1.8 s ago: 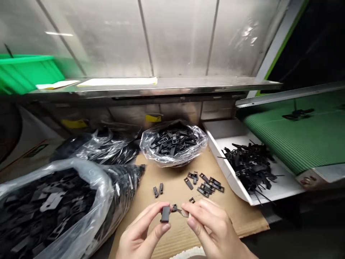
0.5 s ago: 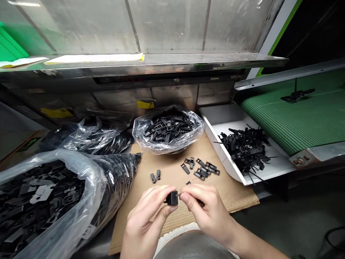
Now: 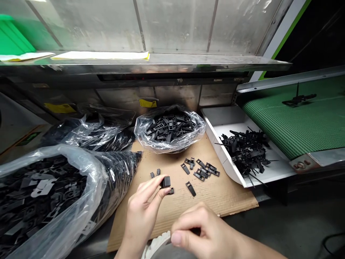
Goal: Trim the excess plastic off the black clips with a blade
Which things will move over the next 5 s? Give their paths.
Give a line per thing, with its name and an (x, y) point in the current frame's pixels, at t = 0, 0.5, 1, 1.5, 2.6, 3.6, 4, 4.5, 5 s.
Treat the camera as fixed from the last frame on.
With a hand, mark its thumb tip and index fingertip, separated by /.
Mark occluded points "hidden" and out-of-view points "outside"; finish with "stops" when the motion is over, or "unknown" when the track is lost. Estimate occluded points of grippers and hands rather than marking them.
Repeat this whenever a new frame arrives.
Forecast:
small metal blade: (184, 190) (188, 187) (181, 192) (182, 198) (184, 197) (190, 202) (188, 203) (187, 192) (187, 183)
chunky black plastic clip: (165, 182) (170, 188) (170, 195) (173, 198) (175, 199) (182, 208) (181, 208) (176, 194) (177, 201)
left hand: (169, 189)/(170, 179) (171, 190)/(167, 178) (173, 198)/(174, 192) (174, 202)/(177, 194) (176, 203)/(179, 196) (169, 215)/(188, 204) (174, 212)/(187, 203) (178, 201)/(181, 193) (180, 205)/(178, 189)
right hand: (174, 222)/(180, 245) (193, 190)/(185, 195) (188, 194)/(180, 198) (185, 200)/(184, 213) (191, 204)/(182, 201) (195, 202)/(195, 218) (190, 202)/(193, 218) (192, 206)/(193, 224) (182, 190)/(178, 187)

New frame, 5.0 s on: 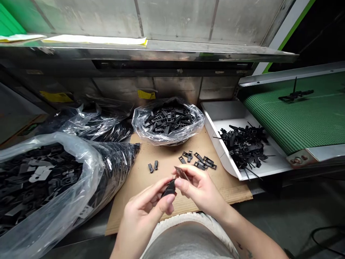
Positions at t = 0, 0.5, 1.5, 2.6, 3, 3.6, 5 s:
small metal blade: (181, 173) (174, 187) (180, 189) (178, 194) (178, 198) (177, 193) hidden
left hand: (173, 193)/(172, 179) (167, 195)/(168, 177) (167, 196)/(168, 186) (166, 195)/(166, 184) (169, 197)/(168, 187) (170, 200)/(175, 190) unknown
right hand: (176, 179)/(172, 177) (179, 194)/(172, 204) (184, 191)/(174, 197) (184, 202)/(170, 200) (182, 204)/(171, 204) (181, 202)/(167, 190) (170, 182)/(171, 178)

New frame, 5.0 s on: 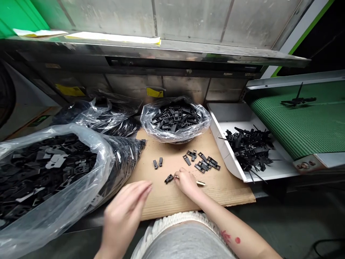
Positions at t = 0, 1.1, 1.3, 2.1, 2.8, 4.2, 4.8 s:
small metal blade: hidden (188, 192) (192, 184) (186, 197) (188, 182) (189, 185) (188, 187)
chunky black plastic clip: (169, 178) (180, 189) (180, 189) (178, 186) (174, 183) (176, 187) (180, 192)
right hand: (174, 179)/(175, 175) (194, 198)/(186, 198) (201, 186)/(192, 185) (188, 197)/(185, 214) (193, 184)/(184, 188) (196, 193)/(185, 184) (195, 187)/(186, 178)

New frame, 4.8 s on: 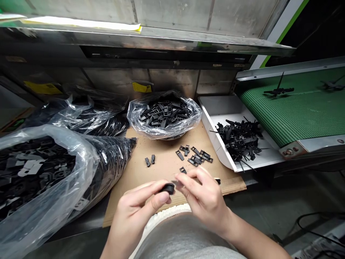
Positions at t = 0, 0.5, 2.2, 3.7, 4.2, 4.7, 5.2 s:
small metal blade: (176, 183) (181, 182) (192, 169) (173, 181) (185, 170) (177, 192) (173, 187)
flat black slotted clip: (183, 170) (183, 170) (183, 170) (164, 185) (165, 186) (166, 183) (162, 185)
left hand: (170, 195)/(175, 190) (159, 192)/(173, 180) unknown
right hand: (183, 183)/(173, 174) (185, 182)/(178, 190) (192, 174)/(187, 171) (183, 180)/(178, 177) (183, 178)/(178, 172) (176, 189)/(166, 189) (179, 191)/(171, 193)

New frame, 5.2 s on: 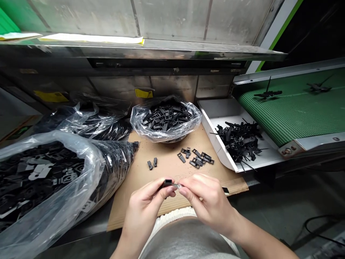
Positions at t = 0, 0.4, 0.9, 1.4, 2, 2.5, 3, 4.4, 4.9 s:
small metal blade: (177, 186) (177, 187) (177, 190) (175, 185) (181, 185) (177, 189) (184, 178) (223, 123) hidden
flat black slotted clip: (167, 184) (168, 187) (170, 190) (169, 186) (168, 182) (174, 191) (175, 196) (171, 105) hidden
black plastic sprue with clips: (267, 95) (267, 95) (267, 95) (267, 95) (267, 95) (267, 95) (267, 95) (267, 95) (212, 141)
left hand: (171, 187)/(174, 186) (173, 191)/(177, 192) (174, 192)/(179, 194) (174, 191)/(178, 192) (169, 183)/(173, 185) (176, 188)/(179, 197) (181, 194)/(180, 207) (173, 112)/(170, 111) unknown
right hand: (183, 190)/(176, 192) (183, 187)/(178, 189) (183, 195)/(179, 198) (180, 189)/(177, 192) (186, 188)/(181, 191) (182, 190)/(178, 198) (186, 181)/(182, 187) (230, 118)/(229, 128) unknown

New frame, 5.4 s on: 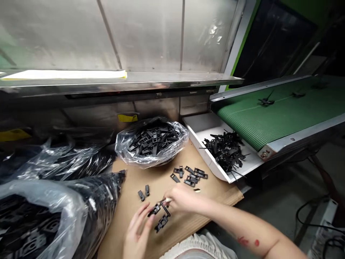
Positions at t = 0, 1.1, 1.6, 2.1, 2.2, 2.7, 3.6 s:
small metal blade: hidden hidden hidden (193, 190) (186, 203) (188, 195) (188, 211)
chunky black plastic clip: hidden hidden hidden (174, 203) (170, 209) (173, 230) (172, 217)
right hand: (168, 198)/(166, 204) outside outside (199, 194)/(189, 195) (192, 207)/(181, 206) (197, 206)/(187, 208) (184, 220)/(188, 232)

